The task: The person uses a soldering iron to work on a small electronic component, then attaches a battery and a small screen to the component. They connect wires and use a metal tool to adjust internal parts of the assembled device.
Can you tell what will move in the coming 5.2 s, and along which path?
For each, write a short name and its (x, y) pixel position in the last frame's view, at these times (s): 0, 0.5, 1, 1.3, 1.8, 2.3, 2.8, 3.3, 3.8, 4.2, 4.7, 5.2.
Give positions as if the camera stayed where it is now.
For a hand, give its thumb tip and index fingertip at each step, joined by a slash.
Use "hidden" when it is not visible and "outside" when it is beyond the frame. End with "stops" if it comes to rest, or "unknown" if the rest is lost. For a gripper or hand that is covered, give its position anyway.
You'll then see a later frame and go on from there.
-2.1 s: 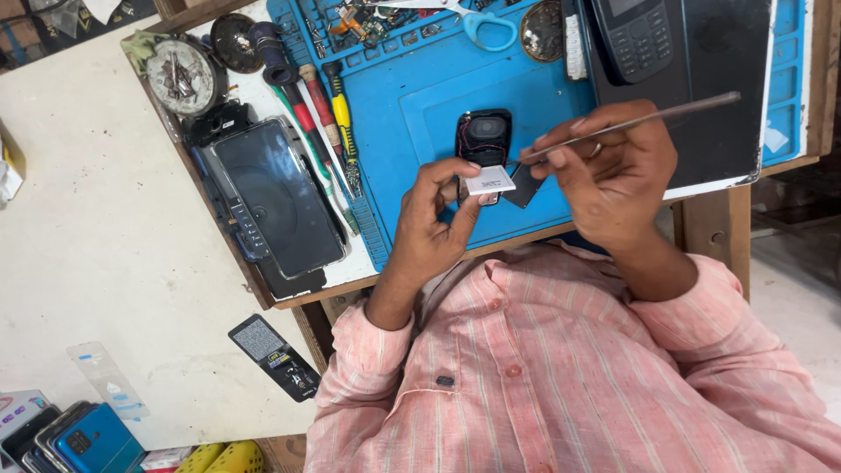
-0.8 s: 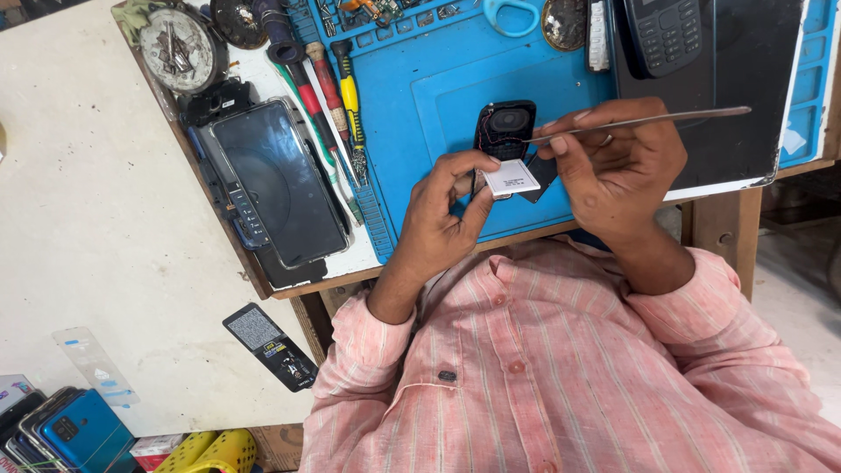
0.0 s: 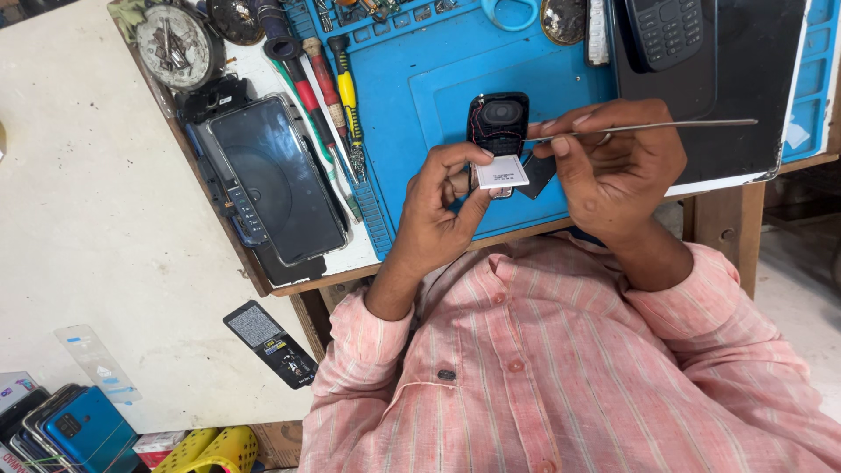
opened black phone with white-backed screen: (497, 143) (496, 141) (496, 142) (496, 140) (493, 138) (495, 139) (506, 144) (502, 143) (501, 142) (500, 144) (504, 147) (514, 154)
metal tweezers: (640, 126) (626, 146) (629, 143) (611, 162) (620, 154) (613, 175) (612, 172) (595, 171) (589, 171) (590, 176) (602, 180) (620, 180)
left hand: (492, 188)/(483, 156) (493, 186)/(483, 153) (494, 187)/(481, 152) (493, 185)/(481, 152) (491, 184)/(477, 151) (491, 184)/(479, 152) (497, 188)/(490, 157) (492, 188)/(487, 158) (494, 186)/(487, 156) (498, 186)/(494, 132) (502, 188)/(496, 140) (499, 190)/(509, 166)
right hand: (560, 132)/(586, 117) (549, 142)/(573, 128) (549, 145)/(572, 130) (538, 144)/(559, 137) (541, 151)/(562, 138) (538, 157)/(558, 149) (540, 149)/(567, 141) (525, 146)/(549, 146) (523, 149)/(546, 147) (523, 146)/(547, 148) (531, 149)/(557, 151) (549, 158)/(576, 154)

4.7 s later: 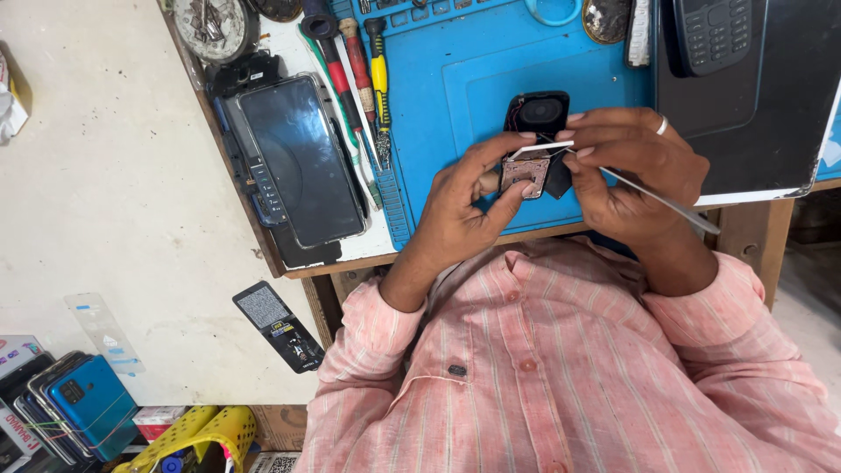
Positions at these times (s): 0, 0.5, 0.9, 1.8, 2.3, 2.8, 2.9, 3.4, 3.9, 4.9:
metal tweezers: (631, 184) (650, 185) (643, 186) (635, 196) (623, 199) (628, 195) (637, 192) (631, 193) (625, 195) (624, 199)
left hand: (525, 185)/(524, 136) (521, 187)/(535, 164) (522, 186)/(534, 163) (522, 187)/(534, 161) (522, 188)/(533, 160) (521, 186)/(531, 158) (519, 187)/(529, 159) (518, 185)/(529, 159) (520, 186)/(530, 161) (522, 190)/(524, 148)
right hand: (560, 148)/(588, 151) (578, 158)/(607, 155) (573, 157)/(602, 154) (567, 160)/(595, 163) (562, 164)/(581, 166) (565, 156)/(585, 161) (570, 156)/(592, 160) (568, 157)/(592, 161) (562, 156)/(583, 163) (556, 162)/(581, 168)

